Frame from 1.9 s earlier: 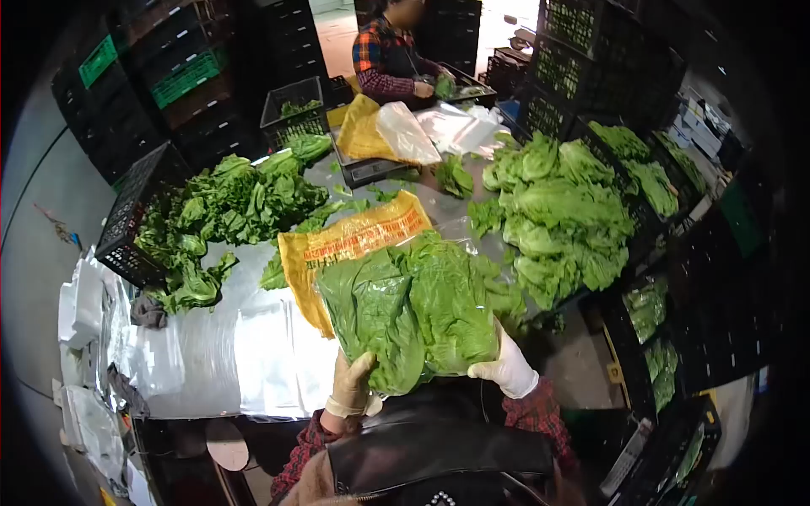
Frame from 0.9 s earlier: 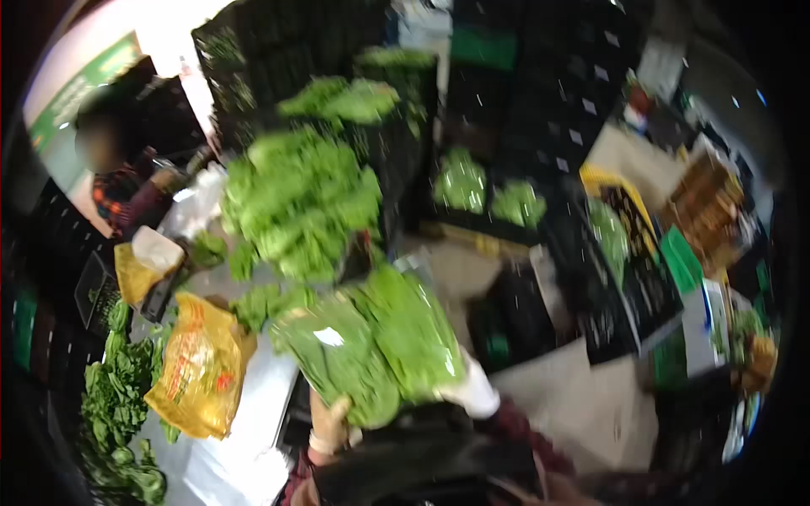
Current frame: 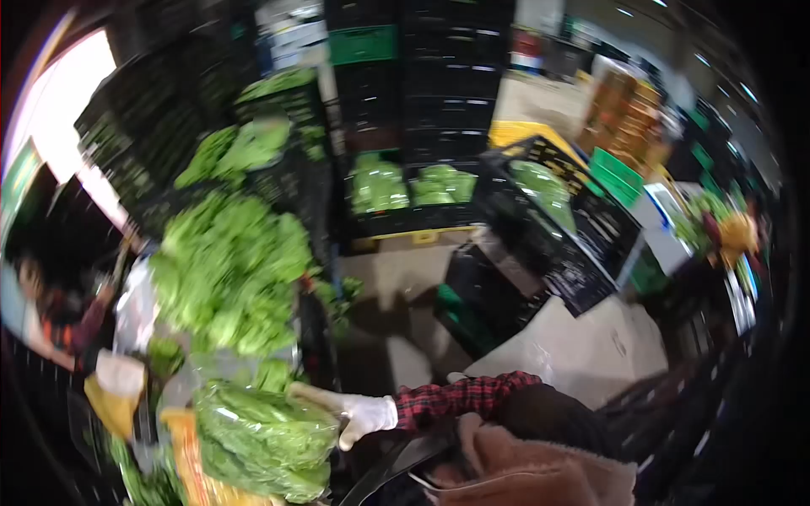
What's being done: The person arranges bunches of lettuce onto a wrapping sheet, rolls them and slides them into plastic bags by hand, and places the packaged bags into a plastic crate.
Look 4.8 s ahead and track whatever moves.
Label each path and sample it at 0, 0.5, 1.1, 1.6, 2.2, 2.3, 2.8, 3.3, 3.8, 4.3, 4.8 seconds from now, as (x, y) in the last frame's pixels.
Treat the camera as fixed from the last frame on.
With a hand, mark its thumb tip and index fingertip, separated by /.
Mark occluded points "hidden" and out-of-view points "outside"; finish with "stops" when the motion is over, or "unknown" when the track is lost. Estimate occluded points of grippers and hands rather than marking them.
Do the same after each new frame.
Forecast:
clear bag packed with lettuce: (266, 438) (506, 178) (575, 200) (546, 191) (568, 206) (568, 206) hidden hidden hidden hidden hidden
yellow wrapping sheet with red print: (196, 468) (196, 468) (196, 468) (196, 468) (196, 468) (196, 468) (196, 468) (209, 474) (211, 490) (212, 481) (209, 460)
clump of loose lettuce leaves: (268, 377) (268, 377) (268, 377) (268, 377) (268, 377) (268, 377) (268, 377) (233, 407) (201, 368) stops
small lettuce leaf scraps: hidden hidden hidden hidden hidden hidden hidden hidden (174, 441) (189, 405) (182, 374)
left hand: (271, 473)/(270, 452) (480, 257)/(444, 227) (576, 257)/(584, 241) (580, 255)/(584, 244) (379, 391)/(353, 382) (347, 444)/(322, 446) outside (246, 448)/(222, 447) (260, 498)/(257, 497) (258, 484)/(251, 481) (267, 454)/(246, 449)
right hand: (339, 440)/(301, 375) (540, 226)/(522, 200) (596, 204)/(596, 201) (571, 212)/(567, 203) (464, 221)/(452, 201) (426, 271)/(412, 250) (277, 343)/(264, 311) (265, 404)/(226, 414) (202, 435)/(171, 418) (199, 417)/(192, 417) (150, 318)/(142, 293)

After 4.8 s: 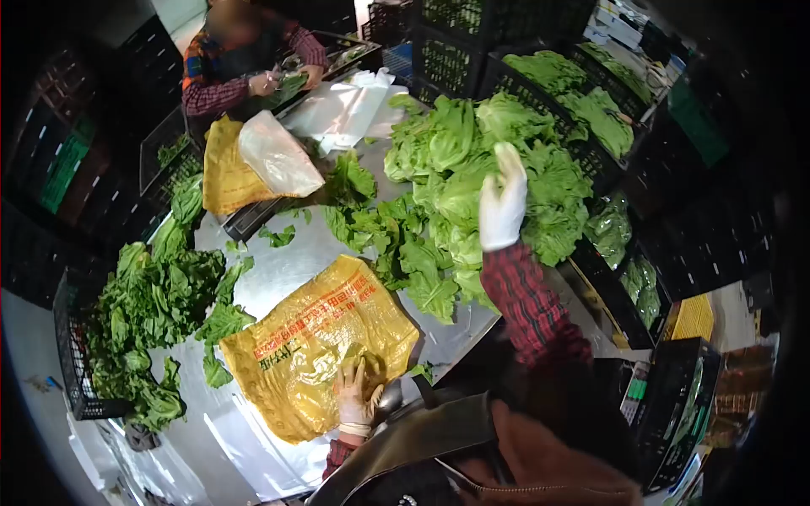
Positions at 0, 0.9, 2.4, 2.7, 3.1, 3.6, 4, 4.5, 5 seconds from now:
yellow wrapping sheet with red print: (320, 347) (334, 350) (339, 339) stops
leafy dark green lettuce head: (500, 196) (493, 187) (302, 304) (319, 238) (317, 289) (302, 308) (258, 363) (321, 374) (319, 374)
left hand: (389, 392)/(369, 366) (412, 351)/(396, 330) (288, 356)/(310, 326) (291, 396)/(321, 348) (324, 356)/(338, 322) (286, 370)/(309, 324) (274, 406)/(275, 384) (328, 408)/(295, 420) (325, 406)/(289, 411)
right hand: (458, 194)/(473, 156) (489, 190)/(493, 159) (353, 394)/(324, 290) (401, 284)/(363, 269) (376, 364)/(351, 327) (377, 384)/(369, 362) (439, 307)/(432, 269) (469, 178)/(484, 130) (488, 142)/(501, 102)

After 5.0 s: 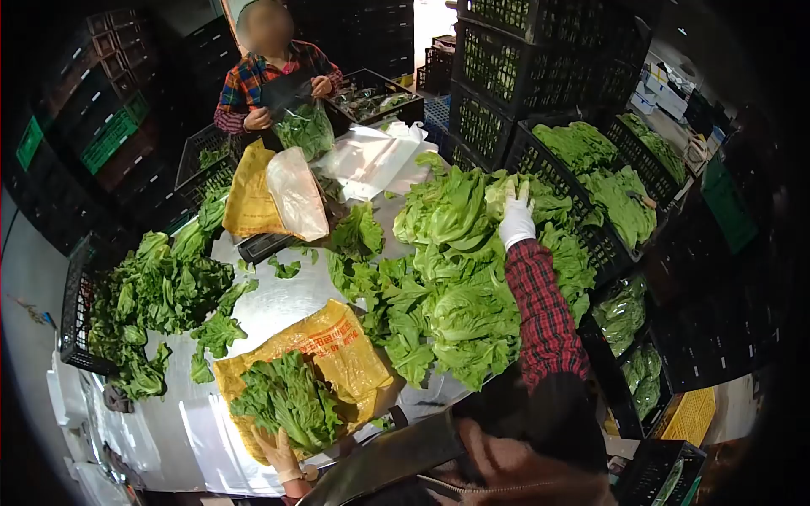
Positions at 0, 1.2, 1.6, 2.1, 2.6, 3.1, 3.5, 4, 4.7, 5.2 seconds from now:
yellow wrapping sheet with red print: (314, 369) (314, 369) (314, 369) (314, 369) (314, 369) (314, 369) (295, 386) (308, 437) (343, 446) (325, 445)
leafy dark green lettuce head: (289, 400) (288, 402) (276, 399) (276, 399) (264, 404) (259, 410) (261, 411) hidden hidden hidden
broad light green lettuce head: (449, 209) (373, 236) (315, 330) (355, 351) (319, 375) (313, 379) (312, 380) hidden hidden (296, 426)
clear plastic bag: hidden hidden hidden (203, 445) (203, 445) (203, 445) (203, 445) (203, 445) (203, 445) (231, 444)
left hand: (281, 429)/(250, 423) (270, 436)/(239, 425) (281, 406)/(297, 367) (293, 425)/(263, 389) (285, 425)/(254, 418) (264, 430)/(236, 424) (250, 440)/(256, 441) (251, 433)/(257, 415) (321, 433)/(327, 417) (260, 451)/(258, 451)
right hand: (494, 219)/(514, 179) (384, 297)/(406, 225) (333, 361)/(335, 325) (351, 390)/(361, 352) (313, 393)/(326, 364) (329, 391)/(336, 373) (353, 362)/(340, 361) (288, 462)/(257, 441) (360, 448)/(302, 423) (328, 470)/(303, 417)

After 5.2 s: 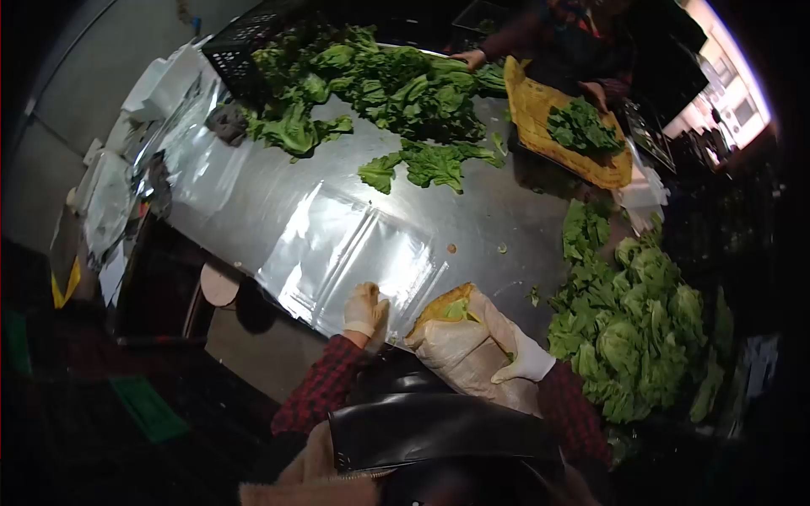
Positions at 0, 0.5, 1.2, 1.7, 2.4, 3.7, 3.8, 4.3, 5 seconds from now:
yellow wrapping sheet with red print: (468, 348) (489, 339) (462, 336) (469, 337) (497, 331) (488, 324) stops
broad light green lettuce head: (458, 310) (486, 295) (452, 299) (473, 312) (501, 303) (494, 303) stops
clear plastic bag: (377, 272) (389, 273) (394, 278) (424, 286) stops
left hand: (382, 297)/(377, 294) (381, 292)/(378, 287) (407, 319)/(413, 291) (377, 311)/(392, 293) unknown
right hand: (493, 381)/(496, 314) (505, 371)/(511, 301) (479, 351)/(468, 290) (479, 359)/(480, 300) (502, 354)/(525, 299) (494, 342)/(512, 294) stops

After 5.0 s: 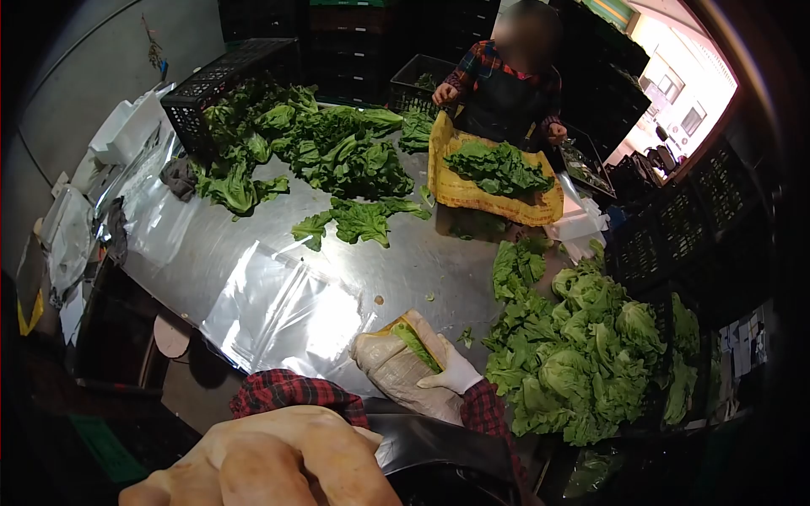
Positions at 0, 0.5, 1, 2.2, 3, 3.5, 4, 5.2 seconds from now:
yellow wrapping sheet with red print: (405, 367) (404, 365) (414, 371) (437, 369) (425, 381) (412, 379) (428, 377) (421, 353)
broad light green lettuce head: (415, 345) (415, 351) (421, 361) hidden (426, 378) (417, 367) (427, 362) (426, 331)
clear plastic bag: (310, 323) (310, 323) (323, 332) (334, 332) (342, 339) (344, 338) (351, 339) (397, 378)
right hand: (419, 386)/(439, 334) (416, 390)/(442, 338) (426, 399)/(457, 350) (450, 409)/(465, 349) (446, 412)/(460, 352) (440, 405)/(448, 349) (435, 399)/(453, 349) (429, 373)/(476, 337)

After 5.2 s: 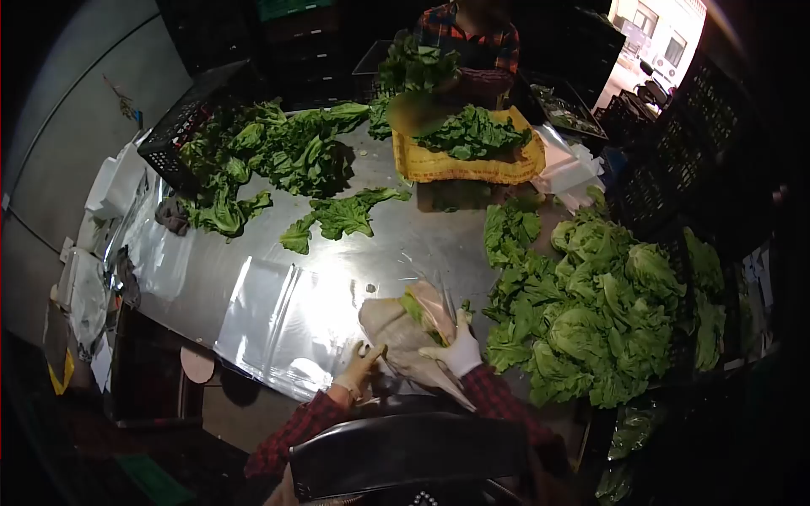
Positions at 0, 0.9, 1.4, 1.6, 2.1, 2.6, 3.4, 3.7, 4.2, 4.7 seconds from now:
yellow wrapping sheet with red print: (411, 335) (388, 322) (381, 339) (383, 351) (396, 355) (392, 363) (461, 289) (413, 292) stops
leafy dark green lettuce head: hidden (368, 321) (379, 349) (378, 345) hidden hidden (377, 375) (364, 392) (360, 371) (349, 380)
broad light green lettuce head: (415, 312) (400, 321) (394, 320) (398, 328) (418, 332) (415, 351) (411, 383) (395, 405) (398, 380) (383, 393)
clear plastic bag: (395, 364) (391, 336) (369, 360) (365, 362) (371, 367) (377, 391) (383, 399) (363, 408) (377, 400) (351, 406)
left hand: (376, 347)/(359, 339) (323, 320)/(322, 299) (338, 332)/(338, 313) (329, 325)/(329, 300) (330, 316)/(336, 292) (335, 334)/(343, 295) (330, 386)/(353, 378) (333, 391)/(344, 384) (321, 393)/(331, 382) (320, 384)/(330, 379)
right hand: (424, 354)/(468, 310) (439, 285)/(438, 283) (404, 347)/(381, 323) (411, 383)/(395, 372) (400, 378)/(410, 371) (385, 391)/(396, 386) (470, 309)/(474, 305) (344, 367)/(348, 361) (387, 256)/(387, 244) (332, 361)/(337, 351)

